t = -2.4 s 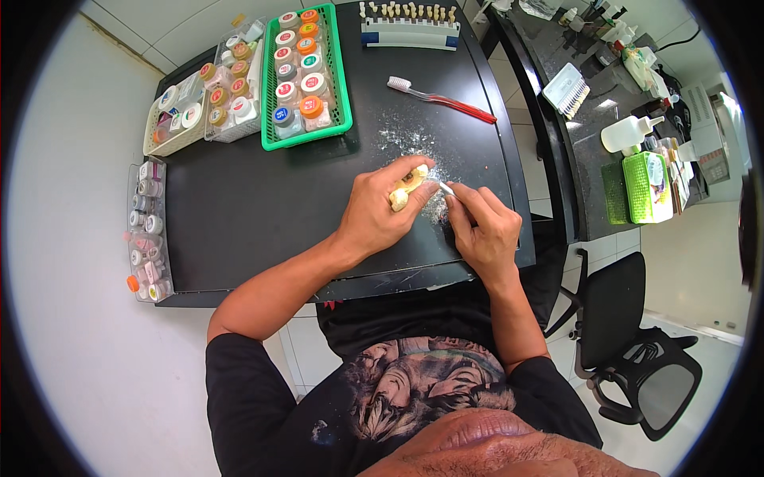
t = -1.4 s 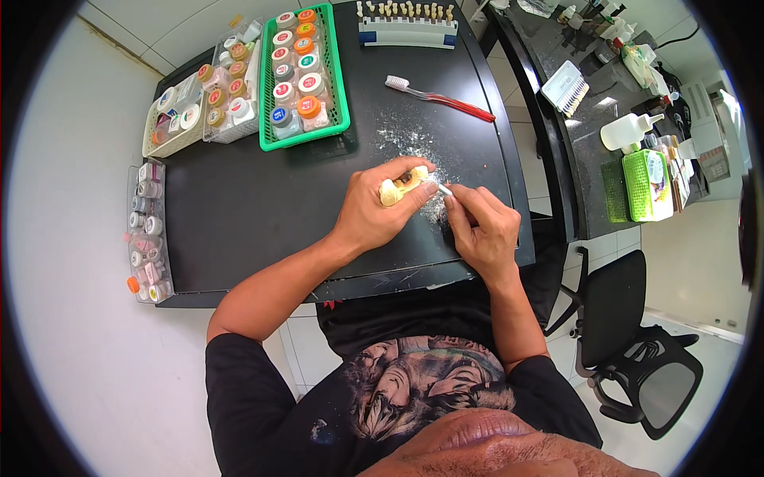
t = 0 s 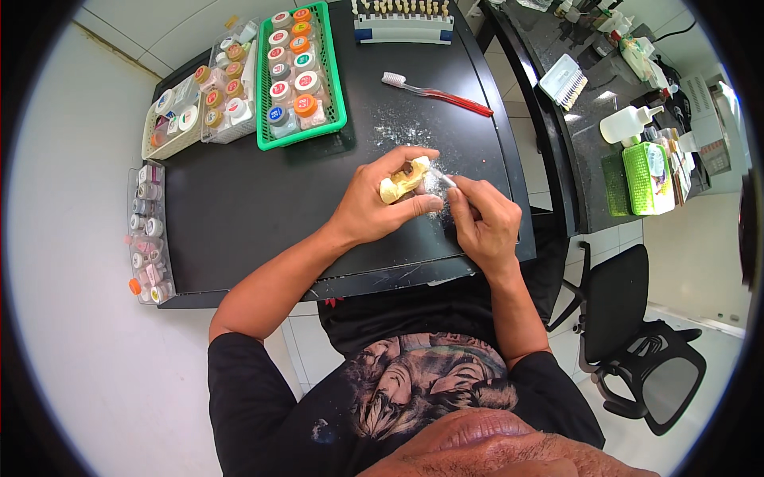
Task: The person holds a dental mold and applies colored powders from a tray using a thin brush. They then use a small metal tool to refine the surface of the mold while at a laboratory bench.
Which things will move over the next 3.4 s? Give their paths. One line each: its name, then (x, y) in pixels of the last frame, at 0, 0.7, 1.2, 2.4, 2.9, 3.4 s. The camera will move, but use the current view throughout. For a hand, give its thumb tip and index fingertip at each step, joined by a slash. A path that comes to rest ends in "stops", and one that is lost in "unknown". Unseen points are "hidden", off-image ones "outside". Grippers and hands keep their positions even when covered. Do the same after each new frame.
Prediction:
left hand: (437, 207)/(436, 157) (432, 226)/(431, 138) (426, 188)/(435, 138) (428, 185)/(434, 152) (429, 181)/(432, 162) (430, 184)/(432, 161)

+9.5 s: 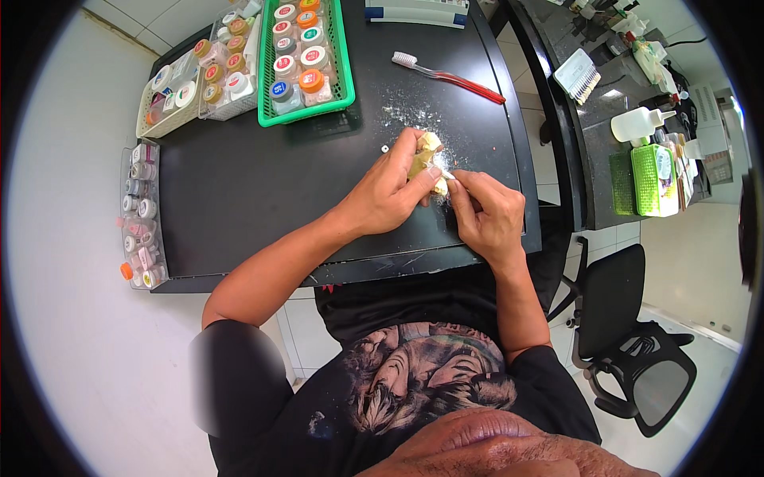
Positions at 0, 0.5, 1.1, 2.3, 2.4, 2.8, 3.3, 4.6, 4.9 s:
left hand: (438, 169)/(438, 151) (436, 170)/(437, 152) (439, 166)/(438, 159) (444, 164)/(431, 170) (444, 166)/(430, 170) (440, 170)/(433, 157) (438, 162)/(436, 157) (443, 160)/(430, 171) (443, 160)/(433, 167)

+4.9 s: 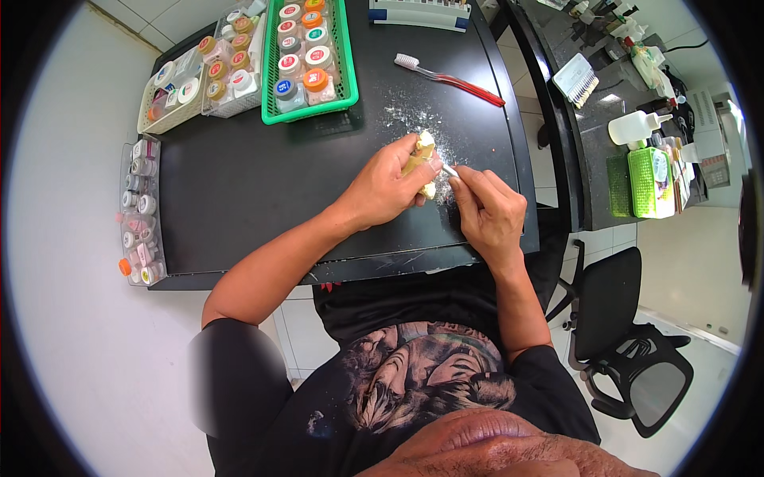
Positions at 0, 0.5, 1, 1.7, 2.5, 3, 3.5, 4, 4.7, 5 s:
yellow plaster dental mold: (421, 156) (422, 158) (422, 157) (430, 153) (426, 160) (425, 166) (422, 171) (402, 159) (383, 135) (376, 152)
thin metal scalpel: (451, 171) (452, 171) (452, 172) (457, 169) (472, 160) (469, 171) (507, 148) (489, 140) (482, 147) (482, 147)
left hand: (443, 160)/(433, 167) (440, 165)/(437, 166) (443, 164)/(436, 170) (447, 154)/(448, 164) (442, 158)/(443, 167) (422, 155)/(438, 148) (429, 158)/(444, 150) (393, 136)/(420, 135) (368, 138)/(392, 134) (370, 126)/(395, 124)
right hand: (453, 178)/(458, 172) (454, 178)/(459, 172) (454, 179)/(458, 173) (458, 177)/(463, 168) (472, 169)/(474, 161) (473, 175)/(472, 161) (507, 156)/(500, 152) (489, 153)/(494, 140) (454, 192)/(404, 191) unknown

